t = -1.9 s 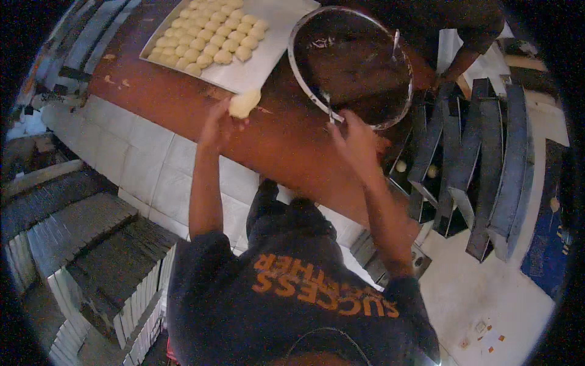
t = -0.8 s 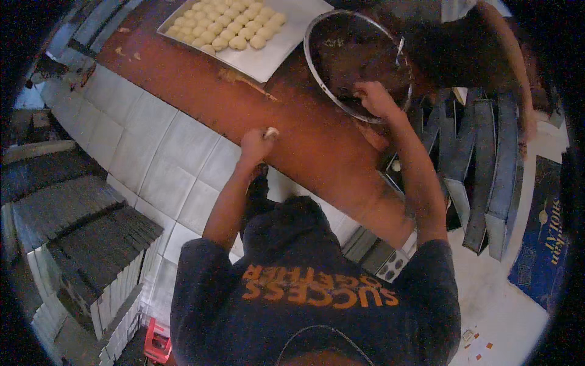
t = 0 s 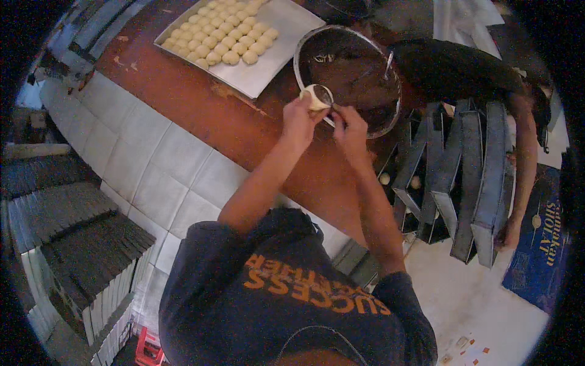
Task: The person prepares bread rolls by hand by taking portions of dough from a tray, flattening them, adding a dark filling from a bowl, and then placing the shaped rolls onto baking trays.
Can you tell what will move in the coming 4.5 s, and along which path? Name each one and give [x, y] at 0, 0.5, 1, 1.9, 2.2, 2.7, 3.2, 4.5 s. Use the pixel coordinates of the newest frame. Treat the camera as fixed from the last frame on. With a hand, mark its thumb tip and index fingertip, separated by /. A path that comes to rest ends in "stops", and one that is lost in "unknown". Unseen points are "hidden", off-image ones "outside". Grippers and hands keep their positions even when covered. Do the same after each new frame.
pale dough portion: [315, 98] [298, 129] [366, 188] [380, 231] [385, 255] [397, 279] [404, 272] [399, 264]
metal spoon: [329, 102] [336, 122] stops
left hand: [301, 92]/[311, 90] [282, 123]/[294, 118] [355, 183]/[366, 164] [385, 237]/[384, 227] [389, 259]/[389, 243] [401, 284]/[406, 266] [405, 272]/[405, 265] [397, 264]/[395, 259]
right hand: [337, 116]/[335, 107] [320, 123]/[317, 118] [361, 199]/[371, 188] [376, 240]/[388, 236] [388, 265]/[394, 264] [397, 285]/[403, 284] [399, 278]/[407, 277] [398, 275]/[403, 275]

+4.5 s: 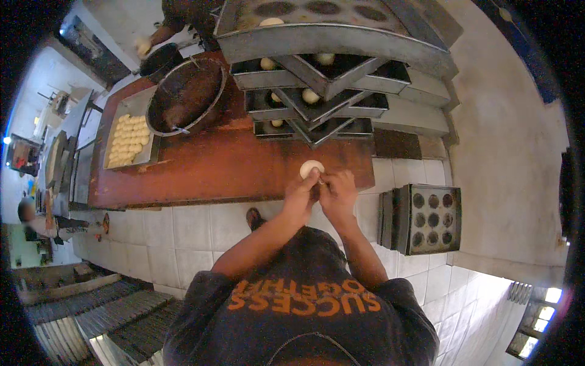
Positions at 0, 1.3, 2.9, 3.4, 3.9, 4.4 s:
pale dough portion: [312, 171] [310, 149] hidden hidden hidden hidden
pale dough portion: hidden hidden [136, 143] [128, 163] [166, 178] [176, 179]
metal spoon: [180, 130] [180, 130] [180, 130] [187, 129] [209, 109] [209, 120]
left hand: [314, 173]/[318, 171] [310, 177]/[308, 164] [145, 146]/[139, 143] [131, 161]/[137, 159] [173, 188]/[170, 180] [182, 188]/[182, 182]
right hand: [320, 183]/[324, 178] [332, 165]/[318, 162] [198, 145]/[202, 139] [194, 128]/[200, 123] [220, 106]/[219, 104] [215, 120]/[216, 120]

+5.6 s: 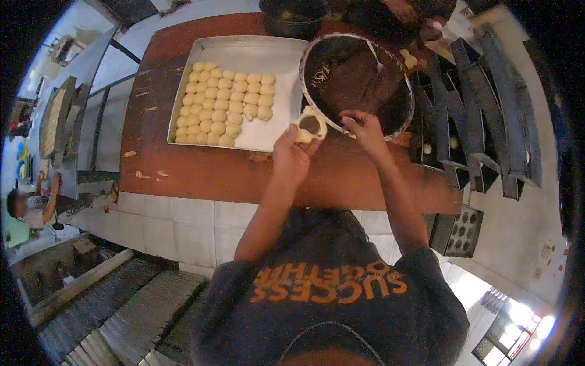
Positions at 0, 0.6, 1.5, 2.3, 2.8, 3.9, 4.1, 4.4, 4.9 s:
pale dough portion: [311, 126] [393, 155] [460, 214] [424, 218] [454, 222] [501, 238] [501, 251] [506, 244] [494, 222]
metal spoon: [336, 126] [371, 136] stops
left hand: [293, 125]/[304, 121] [381, 150]/[390, 139] [466, 218]/[463, 212] [426, 221]/[427, 216] [458, 227]/[457, 220] [496, 238]/[500, 231] [500, 251]/[506, 249] [504, 247]/[510, 247] [496, 240]/[503, 222]
right hand: [347, 123]/[345, 121] [399, 156]/[399, 143] [462, 226]/[467, 223] [427, 233]/[433, 229] [457, 234]/[464, 231] [502, 253]/[506, 251] [507, 254]/[509, 248] [510, 242]/[508, 237] [502, 219]/[496, 216]

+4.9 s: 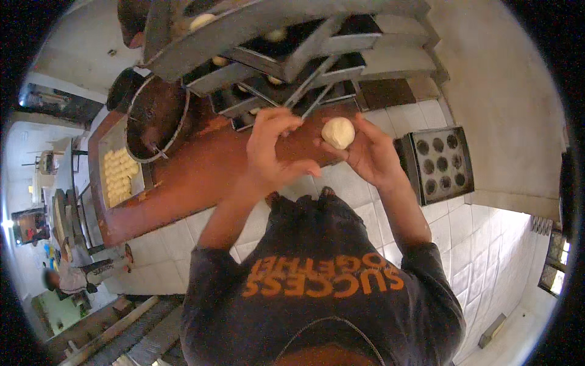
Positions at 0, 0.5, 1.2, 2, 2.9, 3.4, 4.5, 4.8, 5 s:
pale dough portion: [338, 133] hidden outside stops
pale dough portion: hidden hidden hidden [142, 181] [198, 192] [163, 145] [158, 145] [204, 145] [245, 152]
metal spoon: [160, 152] [160, 152] [160, 152] [160, 152] [186, 121] [166, 137] stops
left hand: [324, 166]/[302, 125] [229, 164]/[226, 159] [179, 178]/[176, 177] [136, 180]/[140, 176] [201, 195]/[199, 195] [154, 148]/[161, 141] [145, 156]/[158, 138] [203, 140]/[204, 134] [250, 147]/[244, 138]

